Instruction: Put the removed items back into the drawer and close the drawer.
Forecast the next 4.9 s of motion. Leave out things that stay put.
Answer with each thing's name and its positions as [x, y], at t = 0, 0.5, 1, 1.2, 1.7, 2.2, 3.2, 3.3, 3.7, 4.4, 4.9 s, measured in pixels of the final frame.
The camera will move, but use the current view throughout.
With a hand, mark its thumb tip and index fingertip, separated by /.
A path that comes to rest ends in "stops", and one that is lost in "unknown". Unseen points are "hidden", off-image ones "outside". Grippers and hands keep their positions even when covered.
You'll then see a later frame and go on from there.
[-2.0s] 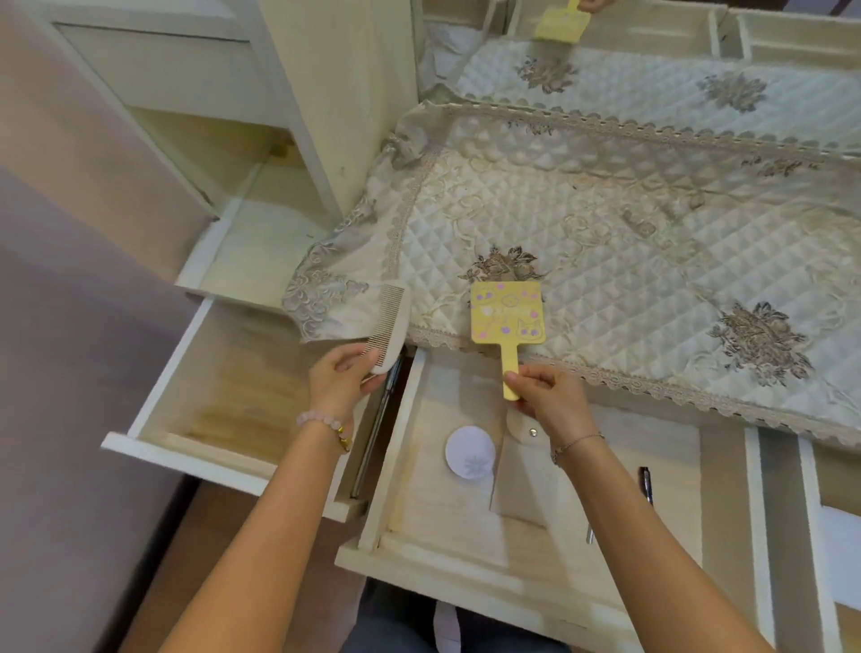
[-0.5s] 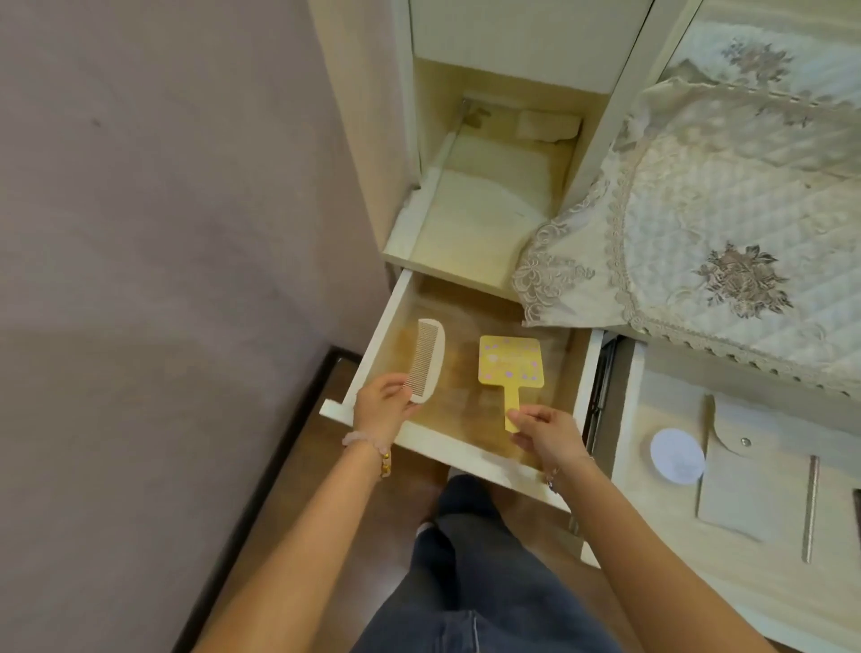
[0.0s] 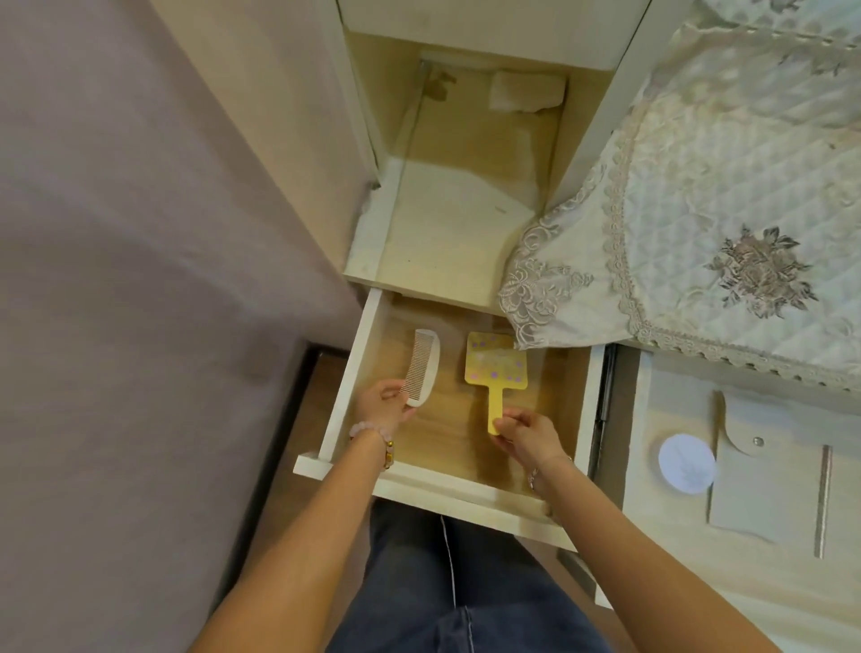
white comb: [422, 366] [425, 371] [426, 388] [426, 388] [426, 388] [426, 388] [426, 388] [426, 388] [426, 388] hidden hidden
left hand: [408, 401]/[408, 387] [414, 406]/[412, 397] [403, 407]/[409, 396] [409, 390]/[410, 378] [407, 345]/[394, 302] [412, 354]/[397, 311] [482, 366]/[487, 322] [519, 395]/[528, 346] [742, 578]/[758, 507] outside outside
right hand: [495, 423]/[497, 413] [489, 428]/[493, 416] [495, 434]/[498, 419] [505, 424]/[510, 408] [541, 372]/[568, 329] [556, 378]/[575, 333] [625, 459]/[677, 437] [660, 507]/[720, 488] outside outside outside

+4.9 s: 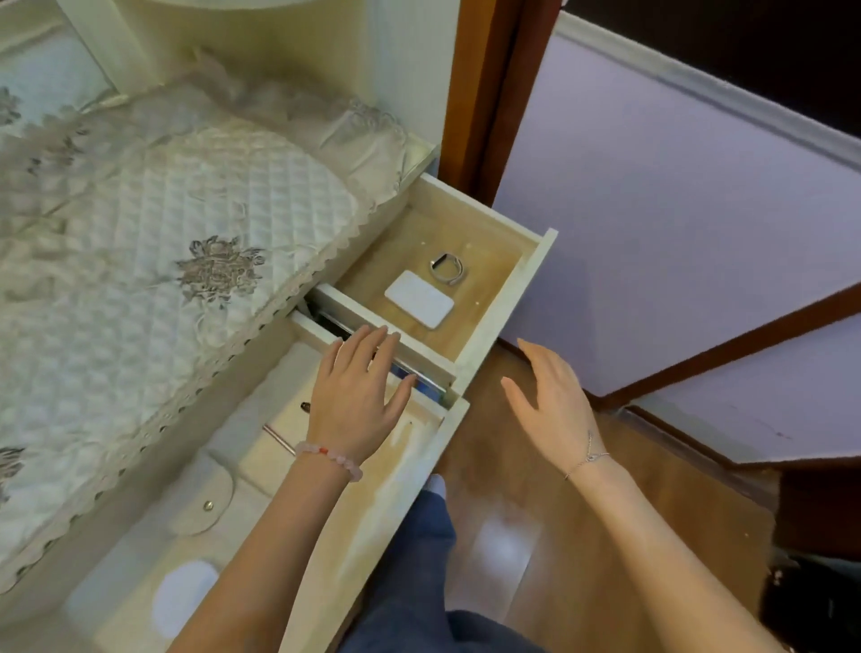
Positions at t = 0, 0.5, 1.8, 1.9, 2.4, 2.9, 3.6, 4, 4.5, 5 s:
small white drawer with wooden bottom: [430, 283] [430, 283] [430, 283] [430, 283] [442, 277] [424, 267] [398, 253] [387, 237] [379, 243] [379, 243]
left hand: [409, 372]/[391, 341] [393, 304]/[368, 289] [451, 282]/[420, 272] [454, 287]/[423, 279] [439, 289]/[411, 282] [347, 244]/[316, 232] [337, 247]/[312, 240] [333, 254]/[311, 237] [333, 249]/[310, 239] [353, 290]/[320, 290]
right hand: [505, 375]/[518, 334] [484, 285]/[488, 257] [536, 257]/[537, 252] [545, 261]/[539, 266] [556, 267]/[523, 282] [511, 245]/[483, 259] [450, 216]/[427, 229] [418, 195]/[397, 209] [426, 191]/[402, 209] [386, 234]/[363, 207]

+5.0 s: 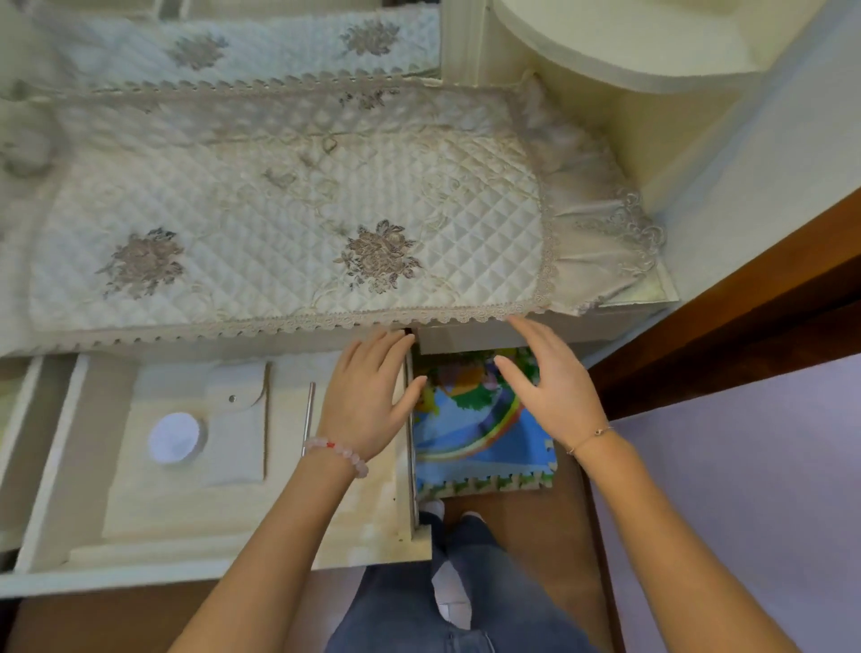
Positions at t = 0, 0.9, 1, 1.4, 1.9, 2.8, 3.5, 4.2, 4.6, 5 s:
wide white drawer: [222, 458] [222, 458] [222, 458] [222, 458] [222, 458] [245, 447] [266, 387] [256, 354] [263, 350] [263, 350]
left hand: [420, 374]/[407, 343] [305, 522]/[280, 494] [282, 525]/[258, 497] [207, 504]/[198, 478] [159, 542]/[119, 522] [197, 563]/[234, 528] [204, 448]/[259, 419] [219, 371]/[266, 348] [181, 408]/[222, 389] [113, 494]/[97, 477]
right hand: [498, 354]/[508, 310] [355, 454]/[338, 401] [330, 454]/[313, 402] [256, 406]/[250, 363] [247, 382]/[242, 344] [312, 356]/[297, 319] [322, 325]/[307, 293] [324, 328]/[305, 292] [316, 330]/[303, 294] [232, 375]/[205, 330]

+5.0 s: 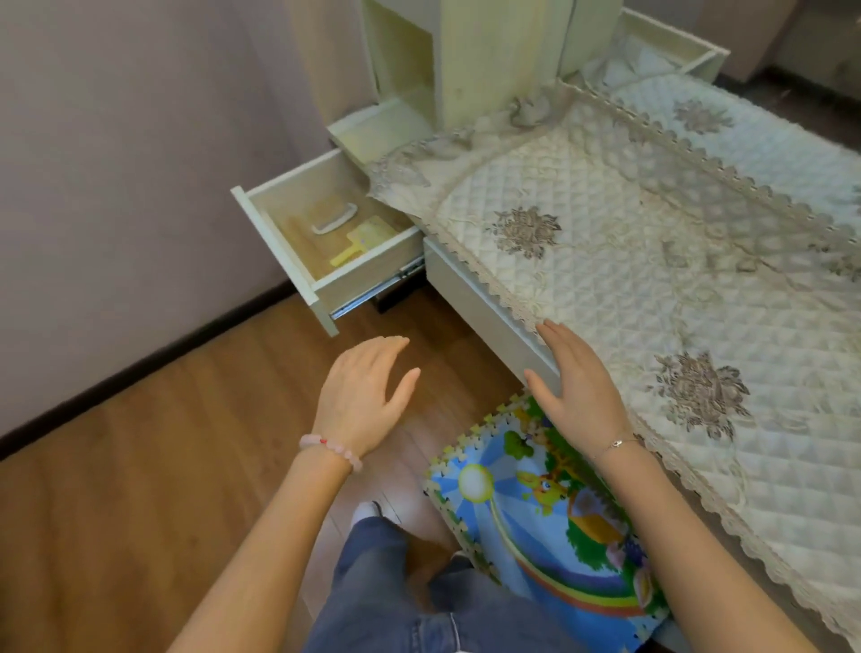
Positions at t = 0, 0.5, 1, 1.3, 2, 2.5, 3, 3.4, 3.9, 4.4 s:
small white drawer with wooden bottom: [330, 236] [330, 236] [330, 236] [330, 236] [330, 236] [330, 236] [332, 223] [351, 217] [371, 210] [374, 202]
left hand: [415, 368]/[406, 342] [271, 360]/[269, 330] [157, 314]/[167, 289] [188, 284]/[195, 266] [266, 204]/[265, 188] [247, 219]/[269, 237] [261, 218]/[297, 234] [295, 203]/[327, 219] [334, 188]/[360, 203] [344, 179]/[370, 195]
right hand: [525, 368]/[540, 322] [360, 363]/[374, 315] [243, 314]/[263, 268] [269, 278]/[287, 240] [337, 195]/[352, 173] [348, 197]/[367, 180] [384, 196]/[404, 178] [397, 190]/[419, 176] stops

